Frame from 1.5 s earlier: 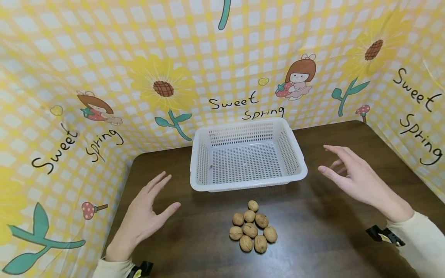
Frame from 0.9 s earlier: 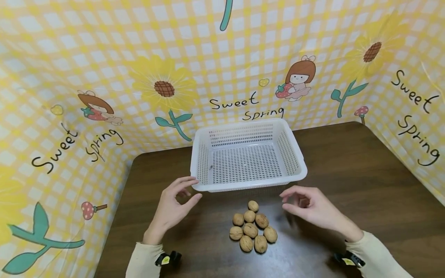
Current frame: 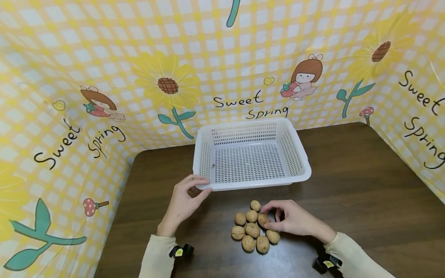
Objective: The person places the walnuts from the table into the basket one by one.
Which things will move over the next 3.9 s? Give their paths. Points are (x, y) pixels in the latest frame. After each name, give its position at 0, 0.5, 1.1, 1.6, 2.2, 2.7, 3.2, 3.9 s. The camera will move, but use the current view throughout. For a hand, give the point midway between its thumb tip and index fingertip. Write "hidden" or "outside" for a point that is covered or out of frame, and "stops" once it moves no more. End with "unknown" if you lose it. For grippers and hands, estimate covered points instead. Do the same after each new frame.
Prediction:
brown walnut: (264, 220) (264, 220) (262, 210) (253, 187) (246, 147) (241, 132) (242, 149) (245, 154)
right hand: (255, 218) (254, 219) (251, 209) (245, 187) (236, 147) (230, 132) (231, 148) (235, 154)

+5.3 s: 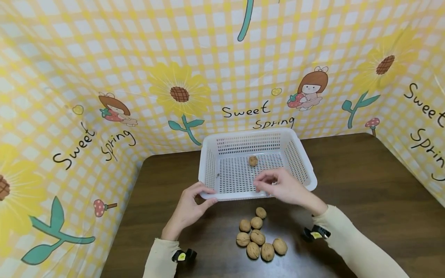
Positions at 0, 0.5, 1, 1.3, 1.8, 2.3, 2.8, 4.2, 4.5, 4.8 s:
brown walnut: (257, 237) (257, 237) (257, 235) (257, 236) (257, 234) (256, 230) (257, 222) (266, 140) (265, 143) (266, 148)
right hand: (246, 185) (249, 221) (248, 233) (247, 235) (247, 233) (246, 229) (247, 220) (255, 139) (254, 143) (255, 148)

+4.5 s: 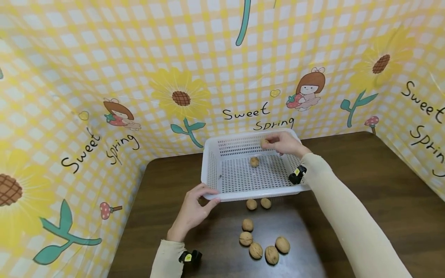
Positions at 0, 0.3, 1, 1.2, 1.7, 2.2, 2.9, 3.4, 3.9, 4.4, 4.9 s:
brown walnut: (265, 144) (266, 148) (263, 159) stops
brown walnut: (282, 245) (282, 245) (282, 245) (282, 245) (282, 245) (282, 245) (282, 245) (282, 244) (282, 244) (281, 242) (279, 232)
right hand: (255, 144) (256, 149) (253, 158) (252, 157) (251, 145) (252, 183) (270, 233) (273, 241) (272, 240) (272, 241) (272, 229)

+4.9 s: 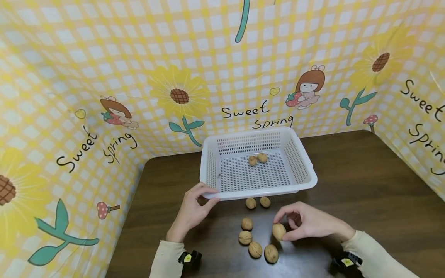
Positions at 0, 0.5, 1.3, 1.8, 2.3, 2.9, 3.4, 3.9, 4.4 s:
brown walnut: (279, 231) (278, 196) (255, 134) (244, 140) (244, 156) (245, 160) stops
right hand: (271, 228) (269, 195) (246, 133) (234, 140) (235, 154) (235, 160) (235, 146) (244, 158) (258, 199)

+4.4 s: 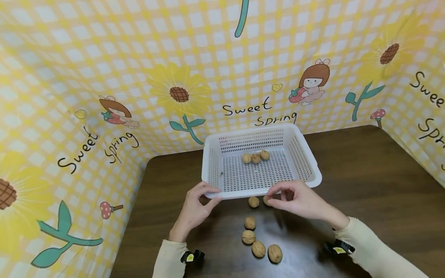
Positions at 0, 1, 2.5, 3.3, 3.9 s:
brown walnut: (275, 253) (274, 253) (275, 222) (273, 176) (261, 147)
right hand: (261, 199) (265, 248) (266, 220) (264, 175) (253, 147)

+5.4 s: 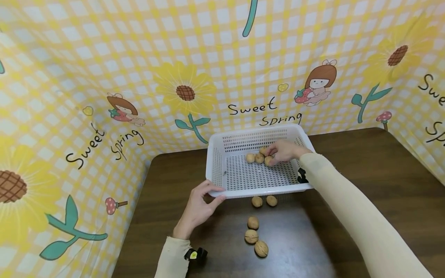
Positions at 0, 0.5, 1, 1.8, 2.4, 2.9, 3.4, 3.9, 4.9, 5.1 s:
brown walnut: (261, 249) (261, 249) (261, 249) (261, 249) (261, 249) (261, 249) (263, 248) (275, 231) (282, 186) (282, 175)
right hand: (259, 159) (257, 156) (257, 155) (254, 236) (253, 247) (252, 247) (254, 245) (265, 230) (272, 186) (273, 176)

